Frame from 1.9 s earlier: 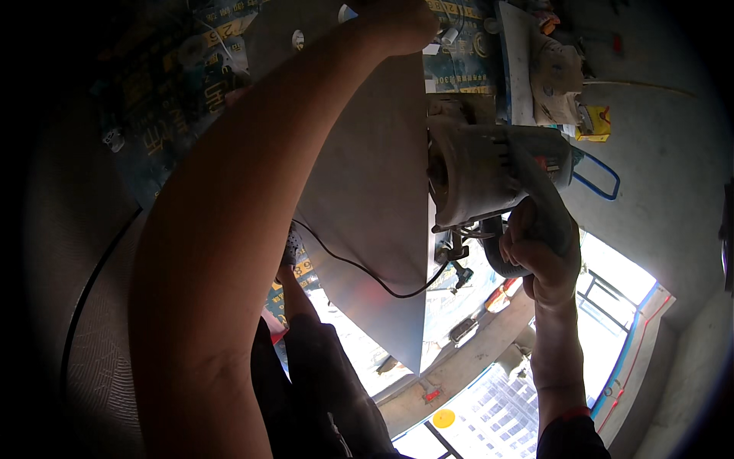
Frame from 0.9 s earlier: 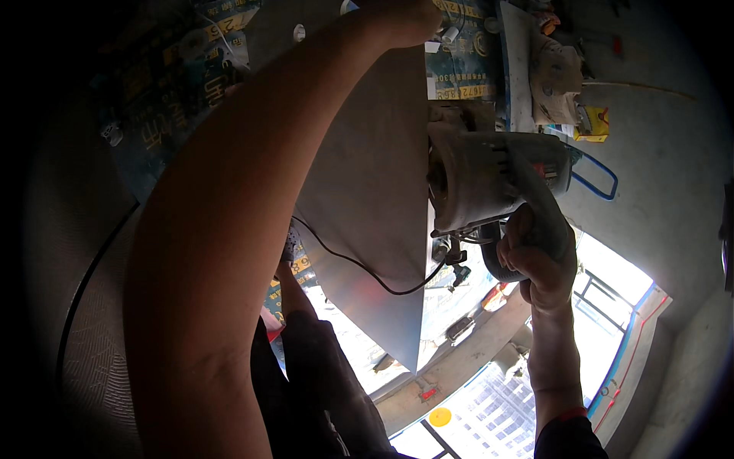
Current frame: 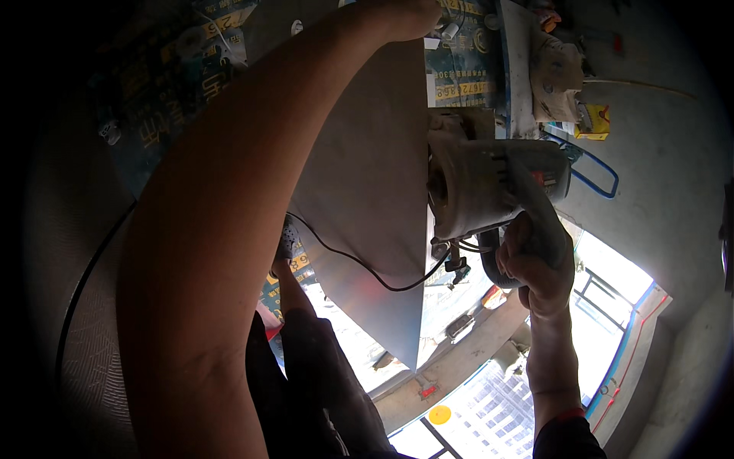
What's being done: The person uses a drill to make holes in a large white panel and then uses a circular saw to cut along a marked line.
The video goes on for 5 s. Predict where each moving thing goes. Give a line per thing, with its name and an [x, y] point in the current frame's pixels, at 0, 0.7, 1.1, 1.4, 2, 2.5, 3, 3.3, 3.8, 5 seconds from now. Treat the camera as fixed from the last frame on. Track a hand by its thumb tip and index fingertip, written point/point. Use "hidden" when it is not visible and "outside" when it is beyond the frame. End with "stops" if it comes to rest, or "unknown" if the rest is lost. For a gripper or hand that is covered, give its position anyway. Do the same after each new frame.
gray corded circular saw: [497, 189] [495, 196] [493, 200] [493, 204] [492, 210] [492, 215] [489, 220] [489, 222] [486, 227] [460, 374]
large white panel with holes: [360, 168] [359, 168] [356, 169] [358, 169] [358, 169] [357, 170] [355, 171] [356, 172] [354, 173] [381, 217]
left hand: [413, 21]/[397, 4] [411, 8]/outside [399, 13]/[398, 7] [412, 6]/outside [414, 7]/outside outside outside outside outside [376, 179]/[382, 142]
right hand: [521, 269]/[518, 176] [521, 276]/[515, 181] [518, 282]/[513, 186] [514, 283]/[513, 190] [513, 288]/[511, 196] [506, 284]/[509, 263] [507, 290]/[505, 251] [504, 291]/[505, 271] [499, 295]/[499, 271] [473, 393]/[466, 380]

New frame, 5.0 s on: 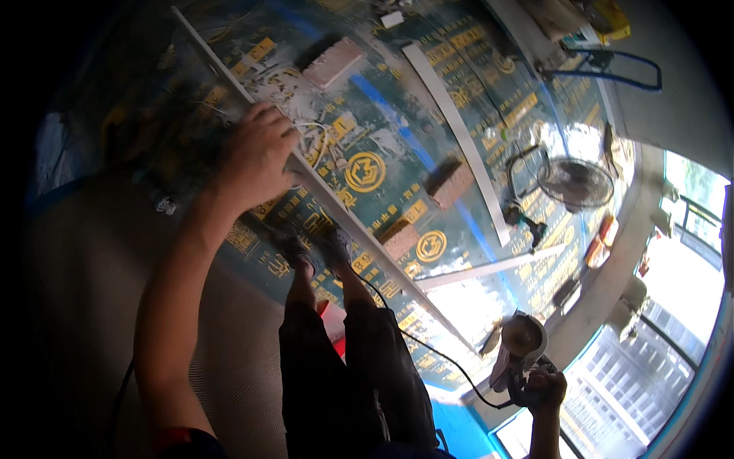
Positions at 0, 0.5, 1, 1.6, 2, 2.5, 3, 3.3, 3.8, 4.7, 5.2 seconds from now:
gray corded circular saw: [521, 353] [540, 418] [529, 388] [513, 348] [505, 291] [420, 175] [402, 164] [400, 165] [401, 168] [405, 170] [405, 175]
large white panel with holes: [325, 200] [337, 216] [339, 206] [337, 215] [330, 212] [325, 198] [329, 195] [329, 196] [332, 200] [333, 204] [334, 206]
left hand: [305, 170]/[293, 141] [273, 144]/[287, 133] [274, 132]/[279, 129] [262, 136]/[273, 135] [291, 140]/[295, 124] [298, 132]/[305, 104] [299, 123]/[306, 89] [304, 118]/[312, 88] stops
right hand: [536, 377]/[529, 361] [544, 424]/[547, 415] [545, 406]/[539, 397] [536, 369]/[535, 360] [556, 330]/[546, 268] [454, 224]/[449, 207] [442, 211]/[432, 194] [443, 210]/[431, 193] [445, 216]/[419, 150] [449, 220]/[425, 153] [450, 228]/[423, 159]

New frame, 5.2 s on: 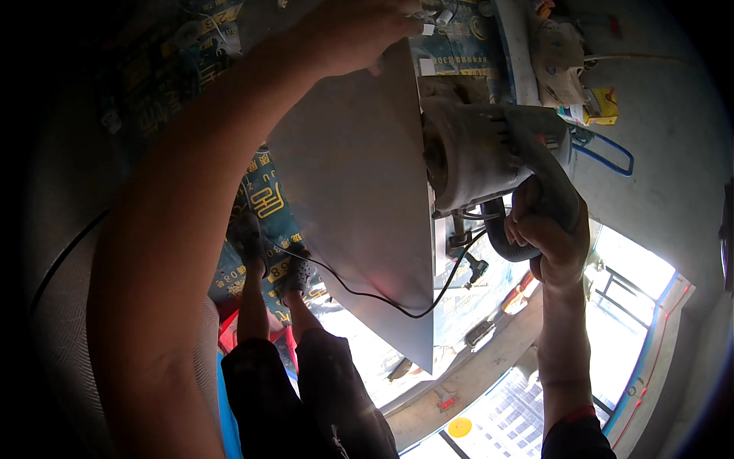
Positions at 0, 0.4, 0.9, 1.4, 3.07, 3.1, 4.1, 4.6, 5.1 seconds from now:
gray corded circular saw: [493, 160] [496, 164] [495, 171] [493, 176] [493, 196] [493, 196] [491, 208] stops
left hand: [379, 61]/[403, 31] [380, 59]/[408, 29] [375, 62]/[409, 29] [374, 64]/[410, 28] [375, 52]/[407, 25] [376, 52]/[408, 24] [373, 53]/[408, 26] [370, 48]/[397, 27] [370, 56]/[402, 29]
right hand: [528, 225]/[516, 152] [530, 232]/[521, 157] [528, 235]/[518, 164] [526, 242]/[519, 219] [524, 263]/[517, 242] [524, 263]/[517, 242] [520, 276]/[517, 262] [518, 289]/[514, 199] [519, 280]/[518, 195]

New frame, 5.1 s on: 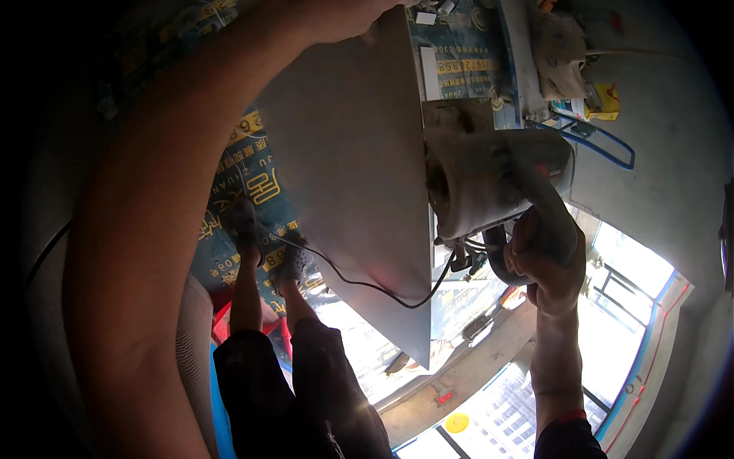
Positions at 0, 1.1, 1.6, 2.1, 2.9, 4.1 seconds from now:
gray corded circular saw: [497, 184] [496, 195] [494, 201] [494, 207] [494, 215] [494, 226]
left hand: [371, 30]/[404, 4] [378, 23]/[404, 1] [371, 23]/[397, 4] [369, 14]/outside [368, 8]/outside [373, 14]/outside
right hand: [528, 260]/[525, 171] [525, 274]/[521, 184] [523, 276]/[520, 189] [519, 272]/[513, 246] [516, 293]/[519, 202] [514, 303]/[516, 218]

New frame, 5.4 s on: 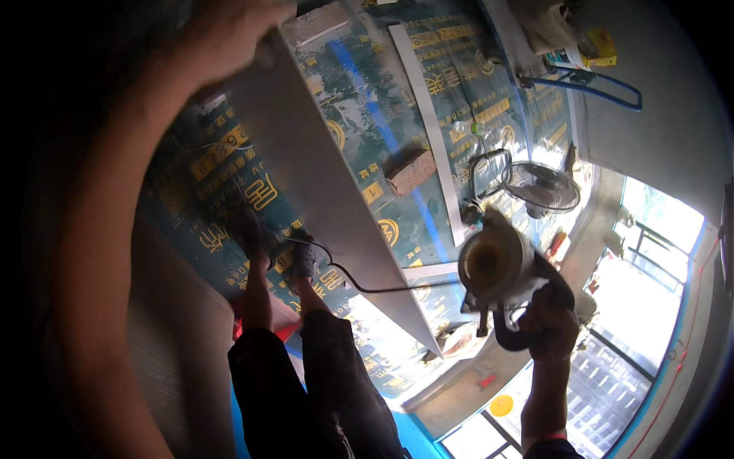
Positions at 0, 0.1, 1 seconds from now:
gray corded circular saw: [507, 275] [506, 303] [479, 390]
large white panel with holes: [307, 170] [315, 172] [339, 231]
left hand: [257, 39]/[278, 19] [288, 79]/[308, 70] [271, 126]/[289, 114]
right hand: [550, 308]/[541, 266] [546, 327]/[537, 301] [496, 400]/[493, 391]

